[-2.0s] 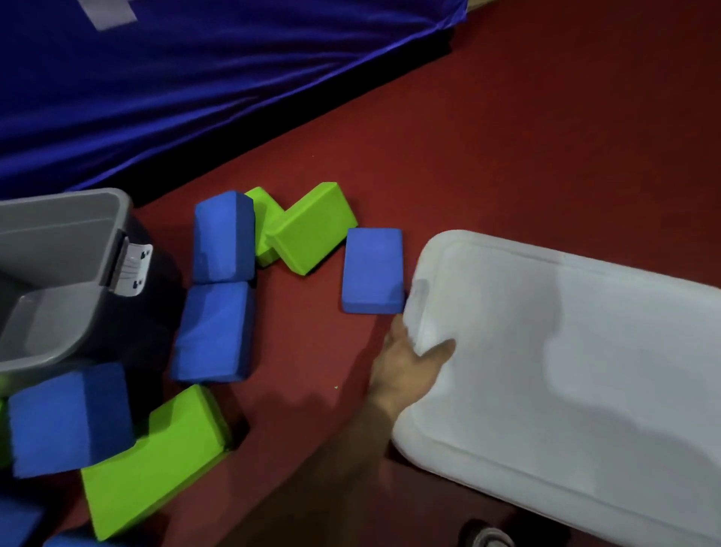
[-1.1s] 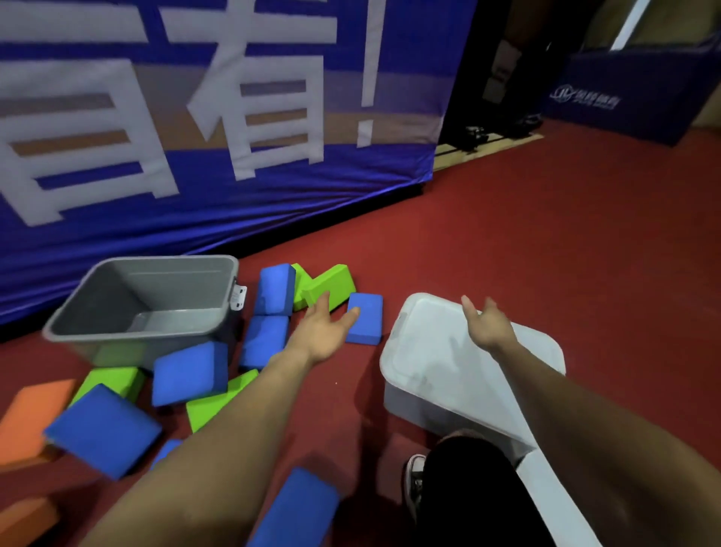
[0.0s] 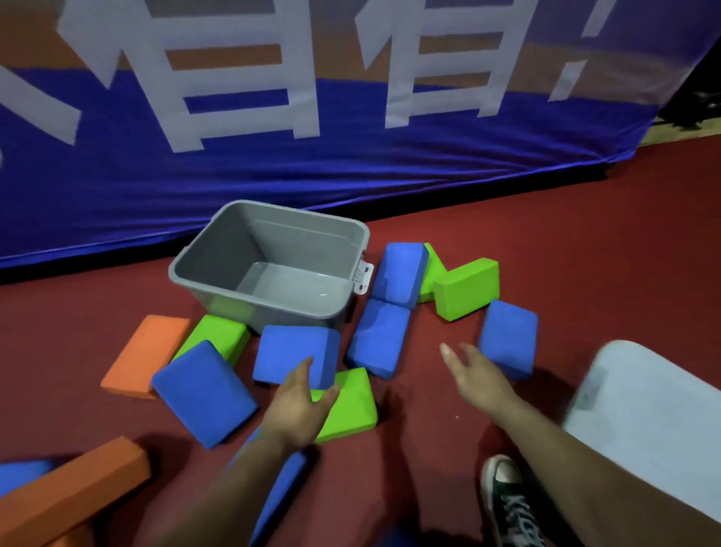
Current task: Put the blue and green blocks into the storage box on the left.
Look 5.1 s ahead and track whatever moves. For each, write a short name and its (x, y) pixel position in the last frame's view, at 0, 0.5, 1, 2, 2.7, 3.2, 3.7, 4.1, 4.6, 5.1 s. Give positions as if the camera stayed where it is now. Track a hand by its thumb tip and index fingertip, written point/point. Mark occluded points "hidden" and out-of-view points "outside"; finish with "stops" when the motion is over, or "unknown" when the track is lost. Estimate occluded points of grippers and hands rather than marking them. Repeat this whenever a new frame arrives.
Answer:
gray storage box: (274, 265) (274, 265) (304, 294) (335, 346) stops
blue foam block: (296, 354) (296, 354) (296, 354) (296, 354) (332, 498) (333, 538) outside outside outside (244, 332)
chipped green foam block: (347, 404) (347, 404) (347, 404) (347, 404) (373, 455) (371, 473) outside outside (382, 515) (303, 322)
left hand: (337, 386)/(309, 359) (321, 323)/(303, 306) (332, 350)/(311, 336) (341, 472)/(303, 448) (306, 459)/(292, 445) (307, 526)/(272, 525) outside outside (279, 533)/outside (216, 308)/(202, 365)
right hand: (441, 349)/(460, 348) (335, 295)/(346, 310) (384, 336)/(383, 336) (417, 411)/(420, 440) (376, 457)/(389, 482) (378, 477)/(408, 484) outside/(480, 546) outside (393, 499)/(418, 493) (305, 283)/(326, 295)

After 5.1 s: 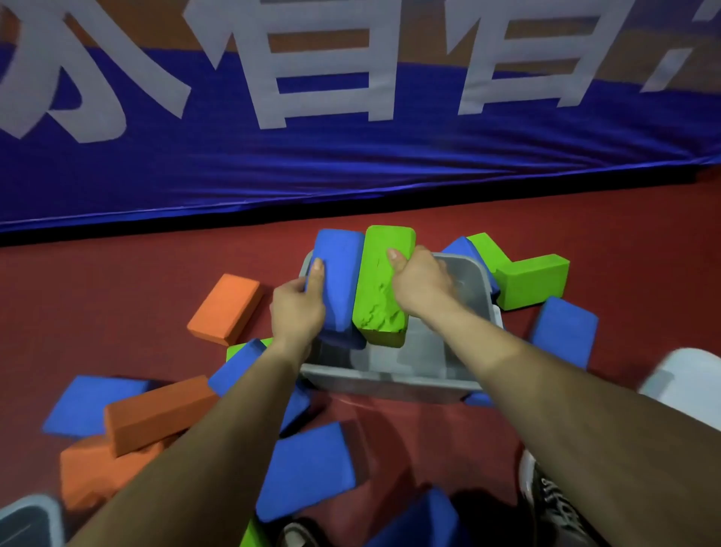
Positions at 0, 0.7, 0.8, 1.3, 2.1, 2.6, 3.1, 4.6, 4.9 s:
blue foam block: (337, 284) (319, 332) stops
chipped green foam block: (383, 284) (347, 338) (345, 343) (355, 334) stops
blue foam block: (306, 469) (306, 469) (306, 469) (306, 469) (306, 469) (307, 466) (318, 468) (373, 468) (373, 466)
left hand: (320, 260)/(305, 306) (315, 328)/(298, 332) (316, 328)/(309, 307) (315, 324)/(299, 307) (268, 466)/(239, 454) (282, 437)/(256, 437) (286, 425)/(271, 450) (371, 445)/(376, 461) (369, 445)/(376, 458)
right hand: (395, 247)/(409, 261) (350, 317)/(359, 324) (348, 323)/(360, 327) (355, 319)/(371, 334) (359, 423)/(376, 436) (349, 426)/(356, 444) (361, 418)/(364, 440) (442, 452)/(425, 472) (456, 494)/(457, 501)

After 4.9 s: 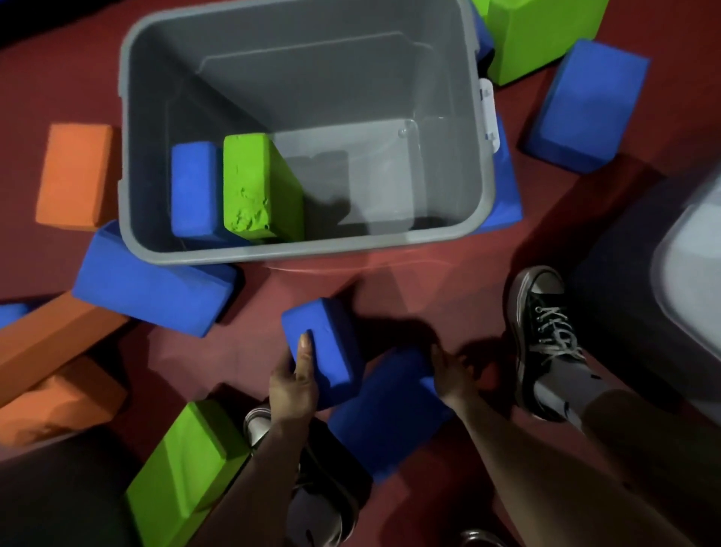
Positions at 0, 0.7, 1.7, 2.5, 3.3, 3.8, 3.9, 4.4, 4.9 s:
blue foam block: (322, 351) (324, 349) (369, 355) outside outside (75, 22) (110, 49) (173, 101) (180, 99)
blue foam block: (390, 411) (418, 386) (424, 349) outside outside (139, 0) (168, 31) (223, 103) (237, 97)
left hand: (304, 338)/(318, 349) (303, 336)/(317, 353) (356, 342)/(358, 349) outside outside outside/(59, 61) outside/(90, 76) (157, 80)/(106, 50) (113, 147)/(54, 139)
right hand: (432, 350)/(435, 350) (436, 365)/(464, 367) (428, 325)/(426, 340) outside outside outside/(172, 12) outside/(192, 31) (219, 80)/(259, 99) (254, 97)/(307, 107)

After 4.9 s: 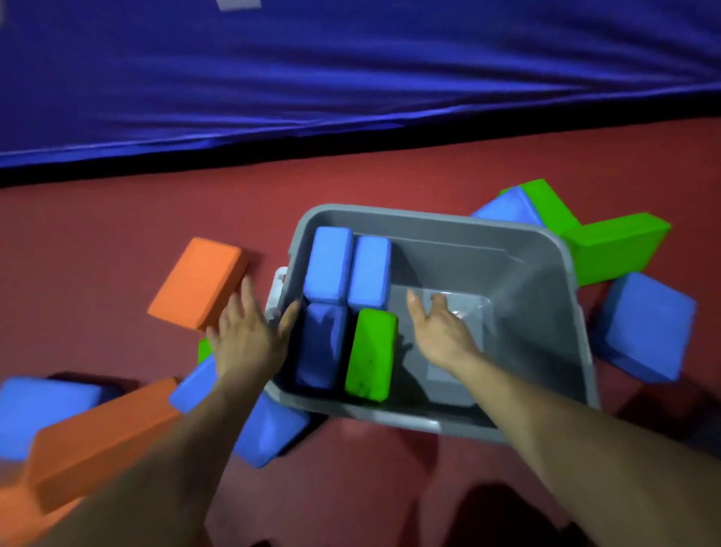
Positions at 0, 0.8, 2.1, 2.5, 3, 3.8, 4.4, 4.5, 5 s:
blue foam block: (257, 420) (257, 420) (257, 420) (237, 399) (232, 408) (114, 514) hidden hidden hidden
green foam block: (205, 350) (205, 350) (205, 350) (205, 350) (202, 353) (8, 394) hidden hidden hidden

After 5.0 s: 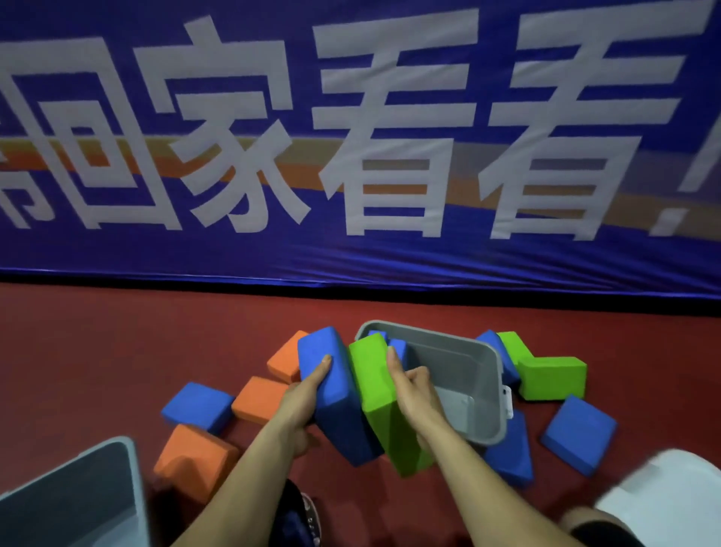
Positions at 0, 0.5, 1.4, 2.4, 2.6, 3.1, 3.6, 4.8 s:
blue foam block: (336, 395) (379, 377) (439, 333) (405, 400) (407, 398) stops
green foam block: (385, 400) (422, 377) (472, 342) (427, 405) stops
left hand: (332, 357)/(332, 382) (387, 369)/(378, 367) (444, 314)/(437, 335) (412, 391)/(392, 378) (412, 388)/(394, 370) (393, 369)/(370, 350) (316, 387)/(289, 369) (236, 462)/(225, 435)
right hand: (390, 347)/(397, 383) (422, 370)/(422, 361) (473, 325)/(469, 331) (425, 396)/(435, 408) (425, 393)/(439, 412) (418, 374)/(441, 382) (359, 377)/(381, 380) (271, 402)/(289, 423)

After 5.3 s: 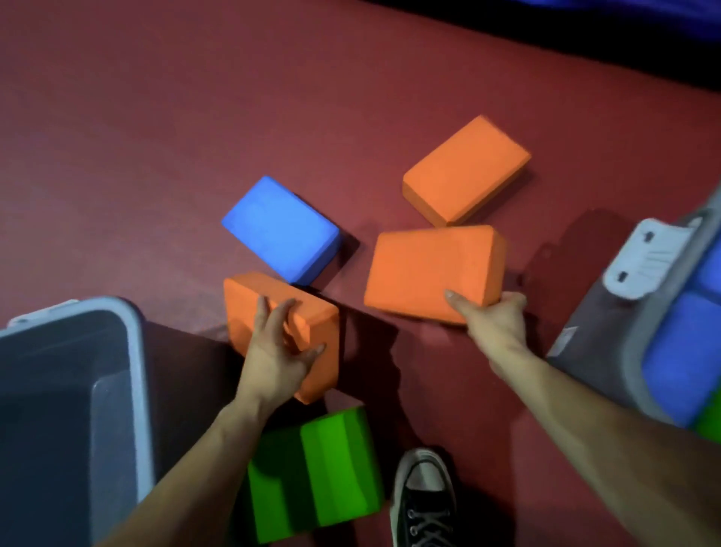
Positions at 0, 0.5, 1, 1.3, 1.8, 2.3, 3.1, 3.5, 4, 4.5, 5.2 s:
orange foam block: (435, 273) (482, 384) (480, 380) (632, 437) hidden hidden outside outside outside stops
chipped orange foam block: (282, 333) (421, 378) (411, 370) (493, 440) hidden hidden outside outside outside stops
left hand: (321, 354)/(298, 305) (427, 353)/(396, 326) (403, 334)/(402, 335) (523, 363)/(476, 409) unknown
right hand: (439, 290)/(490, 295) (497, 358)/(500, 361) (478, 354)/(473, 356) outside/(663, 380) unknown

